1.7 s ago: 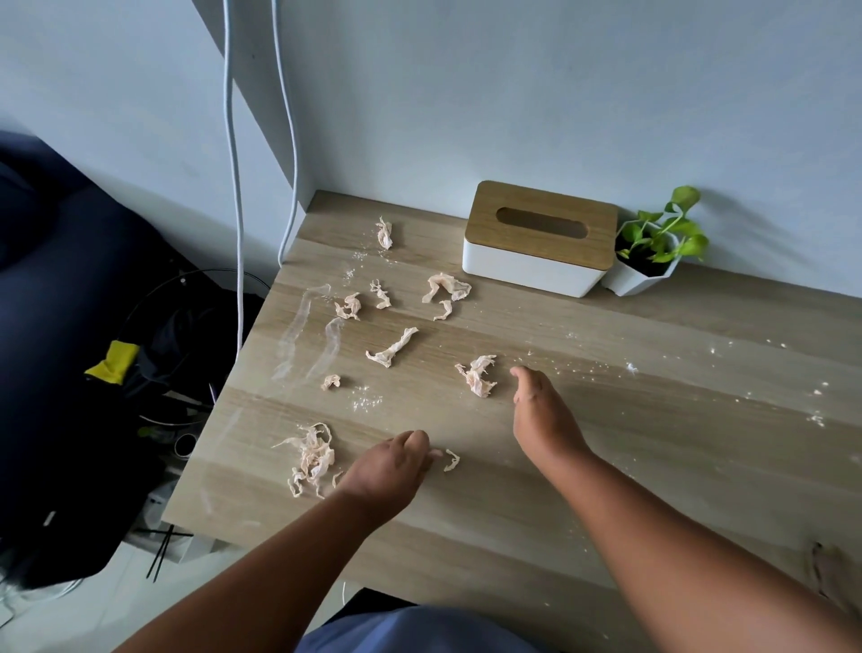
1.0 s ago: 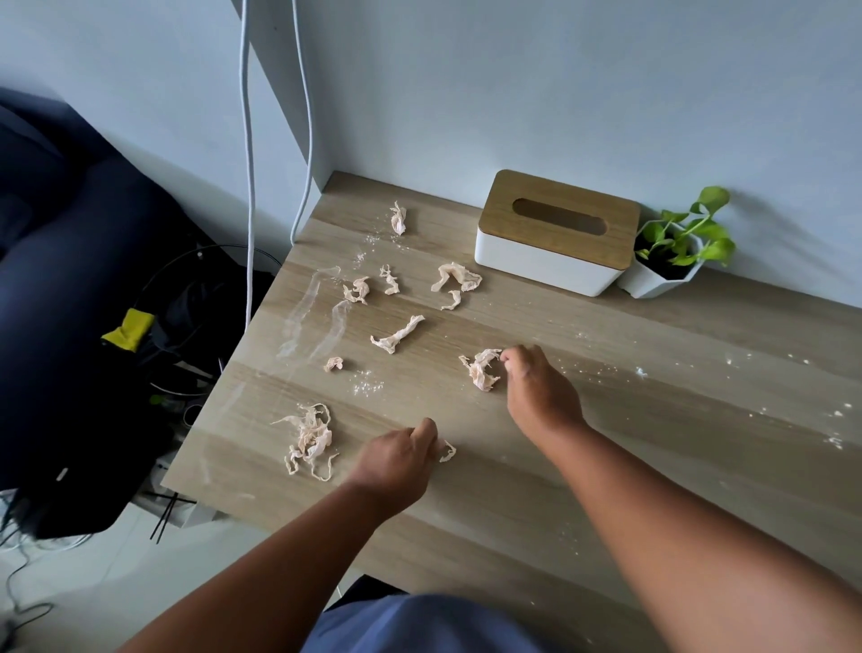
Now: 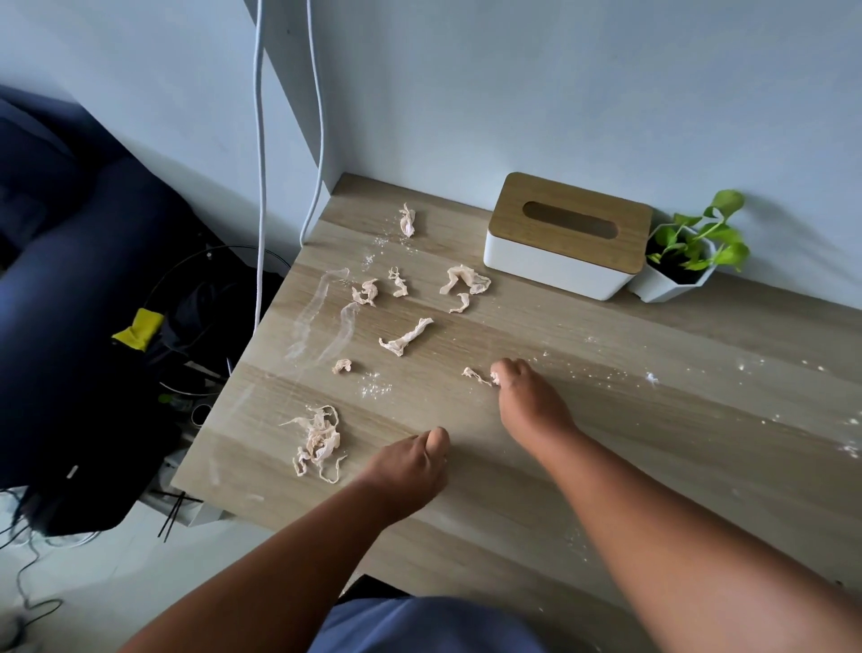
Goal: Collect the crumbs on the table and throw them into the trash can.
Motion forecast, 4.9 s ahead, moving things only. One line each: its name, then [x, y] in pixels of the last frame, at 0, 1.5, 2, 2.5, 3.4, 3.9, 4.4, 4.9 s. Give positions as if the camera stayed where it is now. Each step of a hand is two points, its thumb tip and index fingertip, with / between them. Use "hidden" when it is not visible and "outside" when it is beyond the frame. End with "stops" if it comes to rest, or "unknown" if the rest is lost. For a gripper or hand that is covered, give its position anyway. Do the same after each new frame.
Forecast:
crumpled beige scrap: [485, 377] [474, 375] [466, 375] [475, 376] hidden hidden hidden hidden
stringy tangle of beige scraps: [319, 442] [319, 442] [321, 428] [323, 434] [330, 461] [340, 436] [326, 399] [335, 379]
left hand: [439, 454]/[435, 446] [353, 468]/[315, 410] [343, 443]/[333, 425] [323, 445]/[324, 430] [318, 458]/[327, 443] [334, 434]/[343, 431] [349, 392]/[328, 398] [347, 382]/[343, 365]
right hand: [516, 388]/[500, 375] [470, 389]/[480, 373] [472, 372]/[480, 377] [490, 390]/[480, 372] [527, 414]/[506, 394] [533, 427]/[502, 401] [457, 380]/[465, 385] [413, 354]/[418, 328]

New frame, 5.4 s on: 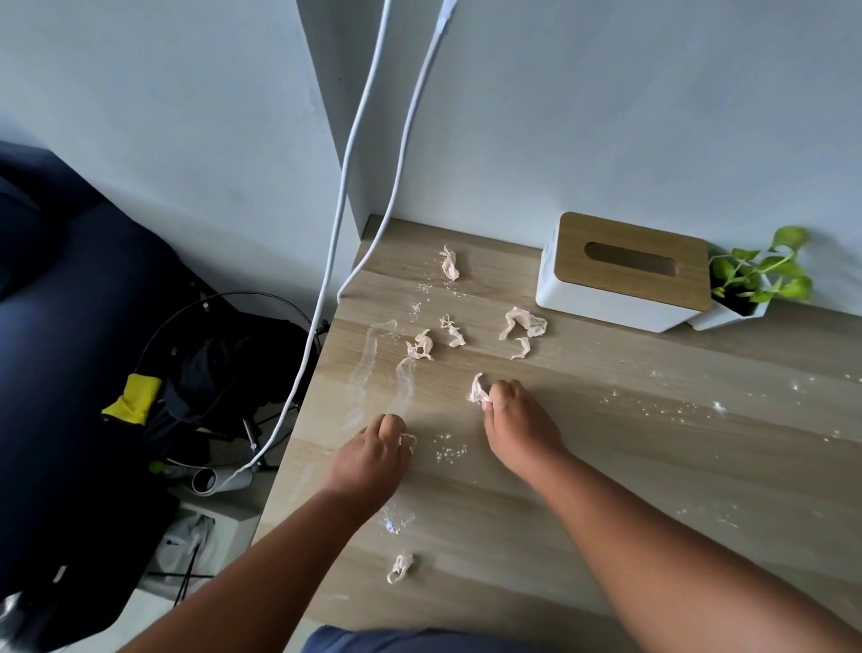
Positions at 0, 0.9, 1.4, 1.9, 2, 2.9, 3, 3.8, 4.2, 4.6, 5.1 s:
long twisted beige scrap: [480, 392] [520, 438] [531, 414] hidden hidden hidden hidden hidden hidden hidden hidden
curved beige scrap: [524, 327] [524, 327] [524, 327] [524, 327] [524, 327] [507, 334] [506, 335] [513, 337] [495, 337] hidden hidden
left hand: [404, 438]/[395, 441] [418, 580]/[399, 551] [397, 557]/[386, 559] [388, 468]/[398, 451] [406, 434]/[405, 426] [469, 346]/[452, 336] [465, 344]/[449, 339] [434, 346]/[442, 339] [452, 282]/[439, 285] [456, 268]/[455, 265] [441, 269]/[431, 269]
right hand: [490, 405]/[496, 406] [540, 453]/[521, 433] [541, 423]/[532, 417] [554, 388]/[532, 367] [542, 367]/[532, 361] [515, 343]/[524, 337] [518, 346]/[524, 341] [521, 346]/[517, 338] [479, 334]/[497, 343] [463, 325]/[466, 316] [470, 328]/[471, 331]

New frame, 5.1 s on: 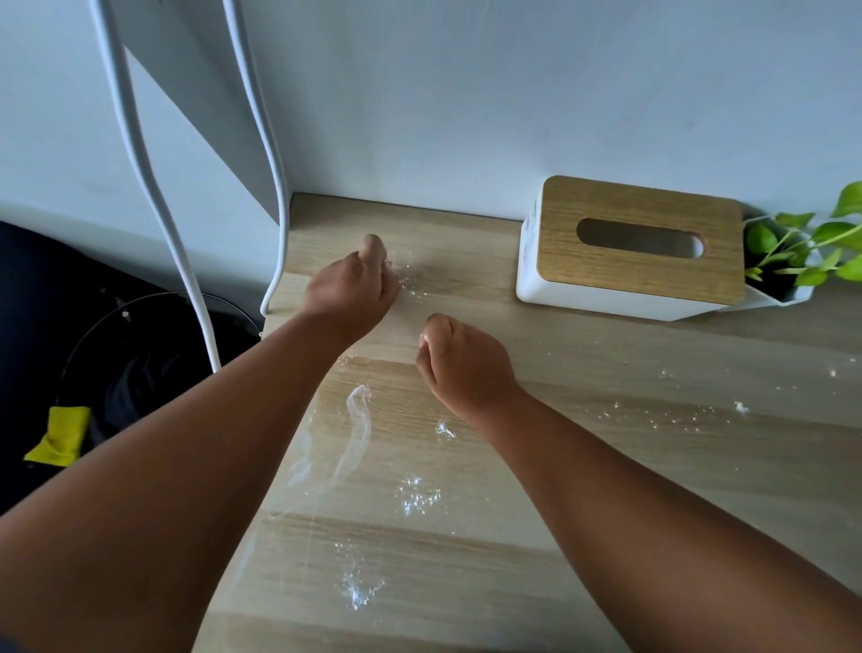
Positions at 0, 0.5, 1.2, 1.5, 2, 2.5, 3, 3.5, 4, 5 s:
stringy tangle of beige scraps: hidden hidden hidden hidden hidden hidden hidden [648, 629] outside outside
small frayed beige scrap: [423, 339] [450, 364] [452, 370] [451, 368] [455, 370] [508, 442] [624, 559] outside outside outside
left hand: [386, 265]/[374, 266] [370, 338]/[372, 331] [371, 448]/[339, 472] [347, 487]/[309, 510] [382, 455]/[342, 469] [405, 443]/[378, 464] [469, 534]/[440, 548] [649, 603]/[650, 643] outside outside
right hand: [430, 342]/[433, 341] [468, 374]/[469, 372] [502, 398]/[477, 368] [450, 375]/[460, 365] [462, 378]/[465, 369] [512, 446]/[516, 442] [615, 554]/[630, 569] outside outside outside

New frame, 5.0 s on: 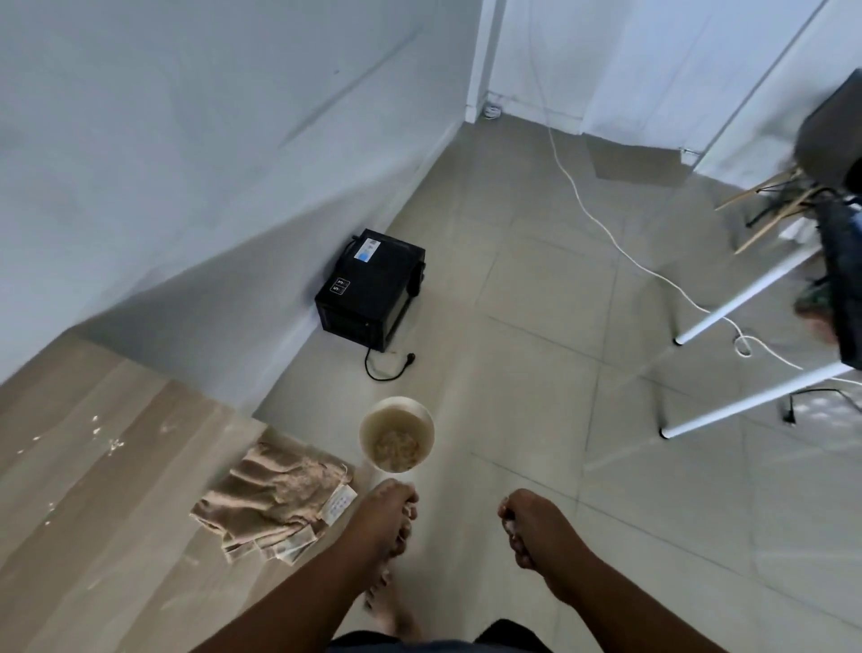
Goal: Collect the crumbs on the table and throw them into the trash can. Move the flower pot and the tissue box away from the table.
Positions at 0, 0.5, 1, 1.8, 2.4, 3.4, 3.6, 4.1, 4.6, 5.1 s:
stringy tangle of beige scraps: [407, 514] [408, 450] [423, 409] [408, 437] [391, 426] hidden hidden hidden hidden hidden
small frayed beige scrap: [508, 522] [478, 440] [473, 384] [437, 423] [423, 417] hidden hidden hidden hidden hidden
left hand: [410, 497]/[413, 500] [408, 438]/[412, 437] [413, 400]/[420, 398] [403, 437]/[403, 430] [391, 420]/[389, 423] [388, 391]/[389, 392] [363, 363]/[360, 360] [247, 467]/[246, 463] outside outside
right hand: [506, 518]/[507, 524] [478, 435]/[473, 439] [474, 384]/[470, 381] [437, 423]/[433, 423] [422, 414]/[418, 410] [427, 390]/[419, 389] [407, 360]/[399, 361] [306, 374]/[302, 381] [134, 638]/[124, 643] outside

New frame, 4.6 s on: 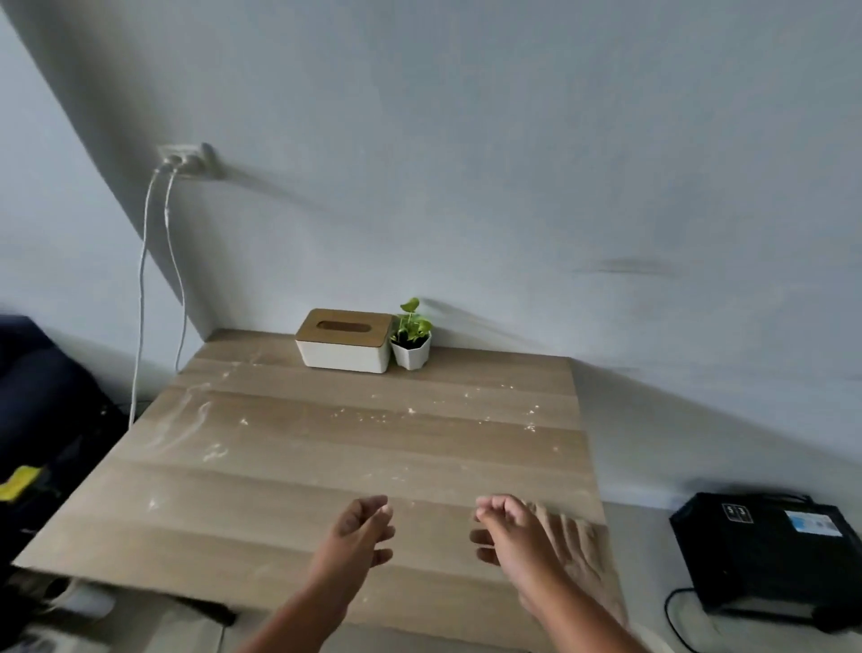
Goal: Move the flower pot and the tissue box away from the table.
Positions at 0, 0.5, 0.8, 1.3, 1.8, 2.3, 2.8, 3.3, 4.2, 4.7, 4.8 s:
green plant in white pot: [411, 339] [411, 339] [411, 339] [411, 339] [411, 339] [409, 338] [421, 340] [513, 339] [549, 349] stops
left hand: [385, 513]/[388, 508] [303, 474]/[307, 470] [304, 433]/[308, 431] [343, 383]/[345, 377] [370, 338]/[371, 326] [375, 338]/[376, 322] stops
right hand: [481, 518]/[477, 513] [393, 477]/[388, 471] [384, 440]/[379, 435] [392, 392]/[403, 380] [395, 364]/[421, 345] [388, 352]/[424, 329] [401, 352]/[436, 331] [489, 346]/[513, 331] [521, 354]/[557, 344] [501, 372]/[555, 364] [484, 376]/[535, 373]

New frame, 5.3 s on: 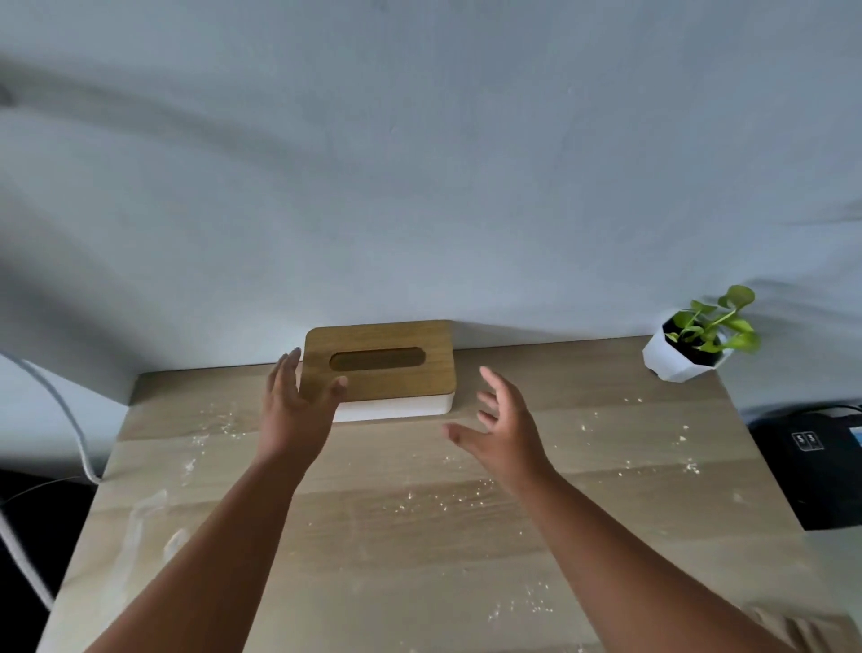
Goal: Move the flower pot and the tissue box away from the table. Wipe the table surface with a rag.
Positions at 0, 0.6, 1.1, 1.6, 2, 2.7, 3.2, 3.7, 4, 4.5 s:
white tissue box with wooden lid: [377, 369] [379, 368] [444, 364] [564, 358] [591, 353] stops
left hand: [343, 379]/[299, 350] [329, 405]/[306, 366] [402, 396]/[373, 353] [527, 389]/[506, 349] [561, 382]/[542, 347] [557, 391]/[533, 357] [563, 447]/[529, 405] [601, 642]/[575, 608] outside outside
right hand: [444, 431]/[482, 369] [419, 397]/[453, 355] [491, 401]/[522, 360] [626, 389]/[648, 350] [658, 379]/[676, 341] [670, 382]/[677, 345] [715, 429]/[717, 396] [806, 628]/[803, 594] outside outside/[795, 648]

